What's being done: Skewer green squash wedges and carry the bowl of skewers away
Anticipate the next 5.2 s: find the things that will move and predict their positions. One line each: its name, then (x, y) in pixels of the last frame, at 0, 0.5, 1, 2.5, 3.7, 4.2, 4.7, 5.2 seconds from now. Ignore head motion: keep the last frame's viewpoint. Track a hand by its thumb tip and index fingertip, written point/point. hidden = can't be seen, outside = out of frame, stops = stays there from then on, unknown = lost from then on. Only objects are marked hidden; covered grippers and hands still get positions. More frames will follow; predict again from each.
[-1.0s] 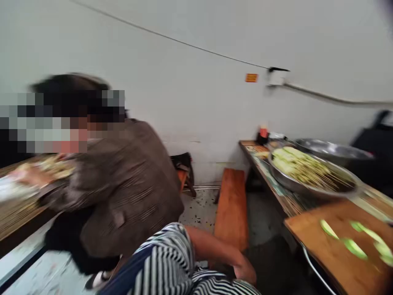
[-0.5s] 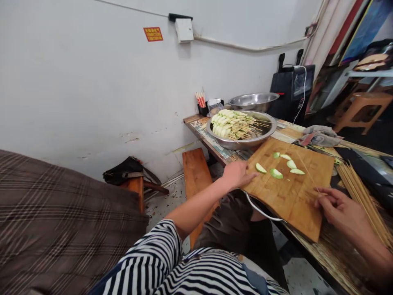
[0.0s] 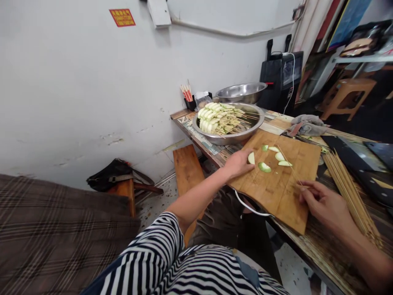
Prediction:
bamboo skewer: (291, 170) (276, 173) (270, 177) (279, 183) (291, 190) (291, 193) (290, 195) (288, 198)
large green squash wedge: (251, 157) (255, 150) (252, 152) (260, 155) (275, 159) (276, 160) (278, 163) (277, 168)
left hand: (256, 167)/(255, 154) (255, 156)/(257, 150) (250, 150)/(255, 151) (258, 153)/(263, 153) (273, 156)/(278, 156) (272, 154)/(278, 157) (276, 160)/(280, 162) (273, 165)/(277, 166)
right hand: (300, 188)/(296, 184) (288, 197)/(283, 187) (284, 198)/(276, 190) (285, 195)/(283, 195) (295, 191)/(286, 198) (290, 189)/(288, 198) unknown

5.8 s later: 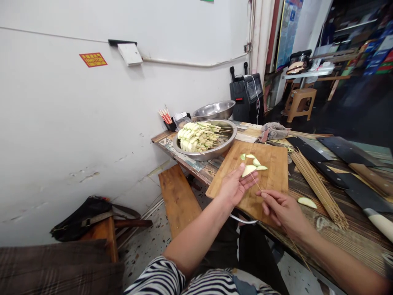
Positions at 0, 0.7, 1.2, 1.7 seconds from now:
bamboo skewer: (263, 194) (260, 197) (264, 191) (271, 187)
large green squash wedge: (249, 170) (245, 170) (259, 182) (262, 170)
left hand: (243, 165)/(249, 167) (242, 167)/(245, 168) (257, 177)/(259, 178) (255, 161)/(263, 164)
right hand: (261, 193)/(256, 195) (258, 196)/(256, 202) (262, 191)/(259, 198) (272, 187)/(268, 195)

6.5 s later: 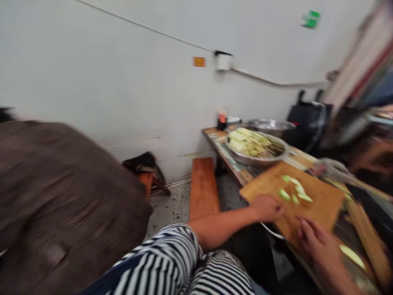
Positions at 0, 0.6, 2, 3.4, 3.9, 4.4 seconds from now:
bamboo skewer: hidden (299, 208) (272, 203) (272, 202) (273, 203) (276, 200)
large green squash wedge: hidden (302, 200) (253, 164) (265, 169) (270, 173) (275, 171)
left hand: (282, 206)/(277, 209) (303, 202)/(302, 201) (250, 163)/(254, 162) (261, 167)/(266, 169) (267, 169)/(266, 171) (270, 167)/(272, 170)
right hand: (302, 219)/(296, 221) (303, 223)/(296, 221) (273, 229)/(276, 219) (277, 228)/(273, 213) (277, 226)/(272, 213) (277, 213)/(273, 209)

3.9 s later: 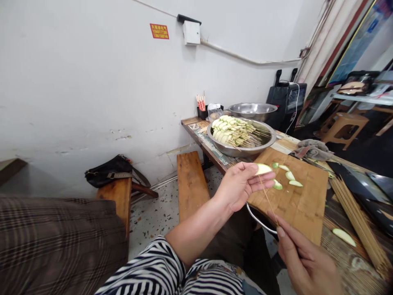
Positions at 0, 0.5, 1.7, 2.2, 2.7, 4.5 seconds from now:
large green squash wedge: (263, 170) (268, 165) (294, 171) (291, 175) (303, 189) (337, 236)
left hand: (259, 165)/(259, 168) (262, 161)/(264, 165) (283, 160)/(290, 167) (293, 167)/(296, 169) (302, 177)/(308, 181) (301, 180)/(305, 177)
right hand: (277, 234)/(269, 217) (275, 217)/(268, 208) unknown

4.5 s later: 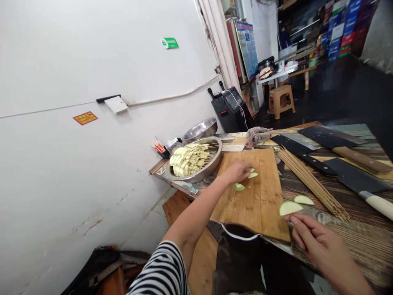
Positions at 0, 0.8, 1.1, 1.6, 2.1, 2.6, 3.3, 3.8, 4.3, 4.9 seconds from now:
large green squash wedge: (290, 208) (264, 215) (261, 215) (261, 214) (260, 214) (258, 209) (254, 209) (258, 215) stops
green squash wedge: (248, 170) (226, 176) (225, 176) (227, 175) (228, 176) (228, 174) (228, 172) (224, 174) (227, 174) (232, 177)
left hand: (252, 171)/(254, 166) (225, 174)/(228, 173) (225, 173)/(227, 173) (226, 173)/(228, 173) (227, 174)/(229, 174) (228, 172)/(229, 172) (227, 170)/(230, 171) (222, 171)/(223, 172) (224, 172)/(224, 173) (230, 175)/(230, 176)
right hand: (290, 217)/(286, 220) (262, 229)/(266, 229) (260, 229)/(264, 227) (259, 228)/(263, 227) (258, 227)/(261, 226) (257, 224)/(258, 220) (253, 225)/(255, 223) (257, 231)/(258, 228) (257, 228)/(259, 227) (252, 224)/(253, 228)

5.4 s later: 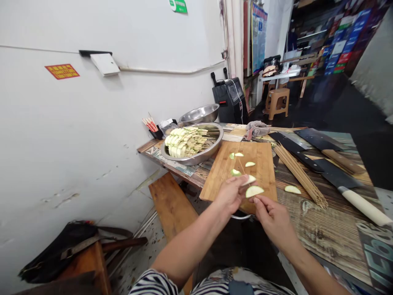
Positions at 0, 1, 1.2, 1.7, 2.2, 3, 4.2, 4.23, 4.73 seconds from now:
bamboo skewer: (248, 180) (270, 182) (264, 181) (250, 182) (250, 183) (251, 184) (247, 184) (247, 183) (247, 176)
large green squash wedge: (254, 192) (281, 197) (275, 197) (265, 200) (264, 200) (263, 200) (255, 199) (256, 199) (256, 191)
green squash wedge: (249, 179) (273, 188) (267, 188) (256, 190) (255, 190) (255, 190) (248, 189) (249, 189) (249, 181)
small green squash wedge: (239, 154) (243, 155) (244, 153) (237, 160) (237, 160) (240, 162) (242, 162) (241, 163) (245, 167)
left hand: (246, 175)/(248, 175) (243, 158)/(244, 155) (244, 156)/(246, 152) (235, 161)/(239, 159) (235, 160)/(239, 159) (237, 162)/(241, 161) (238, 160)/(242, 162) (238, 160)/(242, 162) (246, 164)/(251, 166)
right hand: (253, 199)/(247, 202) (280, 206)/(275, 208) (276, 207)/(270, 208) (265, 212)/(261, 211) (264, 212)/(260, 211) (262, 211)/(258, 212) (254, 208)/(250, 211) (254, 208)/(250, 211) (257, 199)/(250, 201)

